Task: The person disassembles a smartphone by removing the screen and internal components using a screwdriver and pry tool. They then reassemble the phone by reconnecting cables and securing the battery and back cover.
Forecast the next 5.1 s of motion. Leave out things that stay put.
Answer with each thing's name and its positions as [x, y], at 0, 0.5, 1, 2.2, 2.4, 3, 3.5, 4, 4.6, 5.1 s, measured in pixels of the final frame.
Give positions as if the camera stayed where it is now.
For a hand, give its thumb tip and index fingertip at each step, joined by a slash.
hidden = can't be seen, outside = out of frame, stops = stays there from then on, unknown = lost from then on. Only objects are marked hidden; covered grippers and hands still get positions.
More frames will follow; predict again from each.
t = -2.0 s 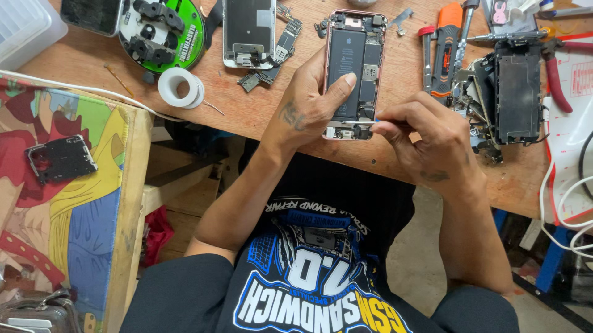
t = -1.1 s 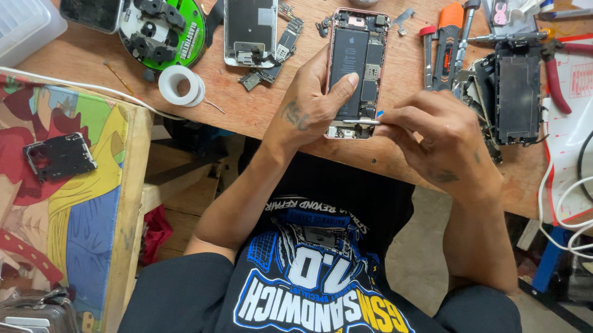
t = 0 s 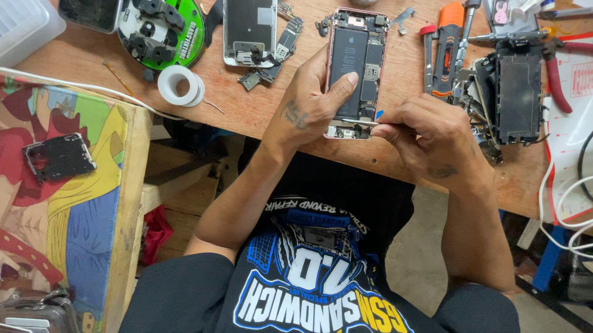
left hand: [355, 78]/[365, 56] [356, 77]/[364, 54] [354, 77]/[364, 57] [353, 78]/[364, 57] [356, 76]/[366, 56] [356, 79]/[365, 59] [358, 81]/[366, 59] [357, 78]/[367, 59] [350, 68]/[369, 55] [350, 83]/[367, 71]
right hand: [373, 131]/[384, 121] [377, 121]/[385, 112] [372, 138]/[381, 120] [376, 133]/[384, 120] [374, 138]/[384, 122] [379, 131]/[384, 125] [375, 140]/[384, 125] [377, 123]/[383, 118] [372, 135]/[379, 120] [370, 134]/[374, 128]

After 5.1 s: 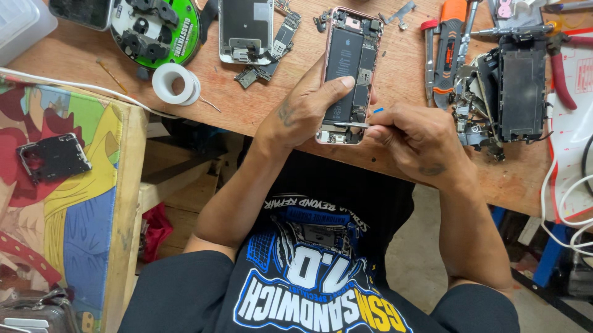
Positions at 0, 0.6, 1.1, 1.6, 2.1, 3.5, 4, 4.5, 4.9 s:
left hand: [348, 79]/[365, 66] [345, 77]/[366, 63] [343, 59]/[372, 78] [338, 57]/[367, 71] [340, 56]/[369, 75] [328, 51]/[366, 73] [329, 56]/[367, 82] [331, 56]/[366, 80] [324, 52]/[366, 78]
right hand: [369, 130]/[373, 124] [368, 124]/[375, 121] [368, 126]/[374, 125] [362, 130]/[368, 117] [365, 131]/[370, 129] [354, 135]/[368, 123] [359, 133]/[369, 127] [355, 137]/[370, 123] [356, 127]/[366, 122]

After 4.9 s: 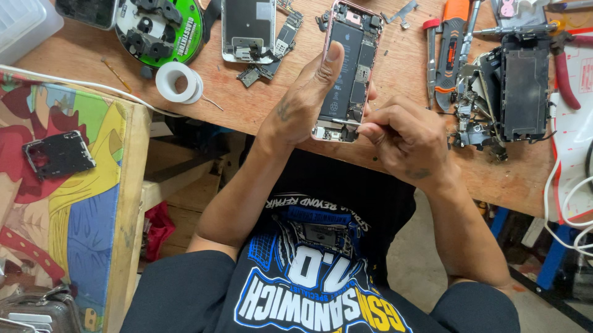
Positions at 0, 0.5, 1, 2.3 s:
right hand: [359, 126]/[369, 121] [362, 128]/[372, 127] [353, 147]/[370, 128] [357, 134]/[372, 128]

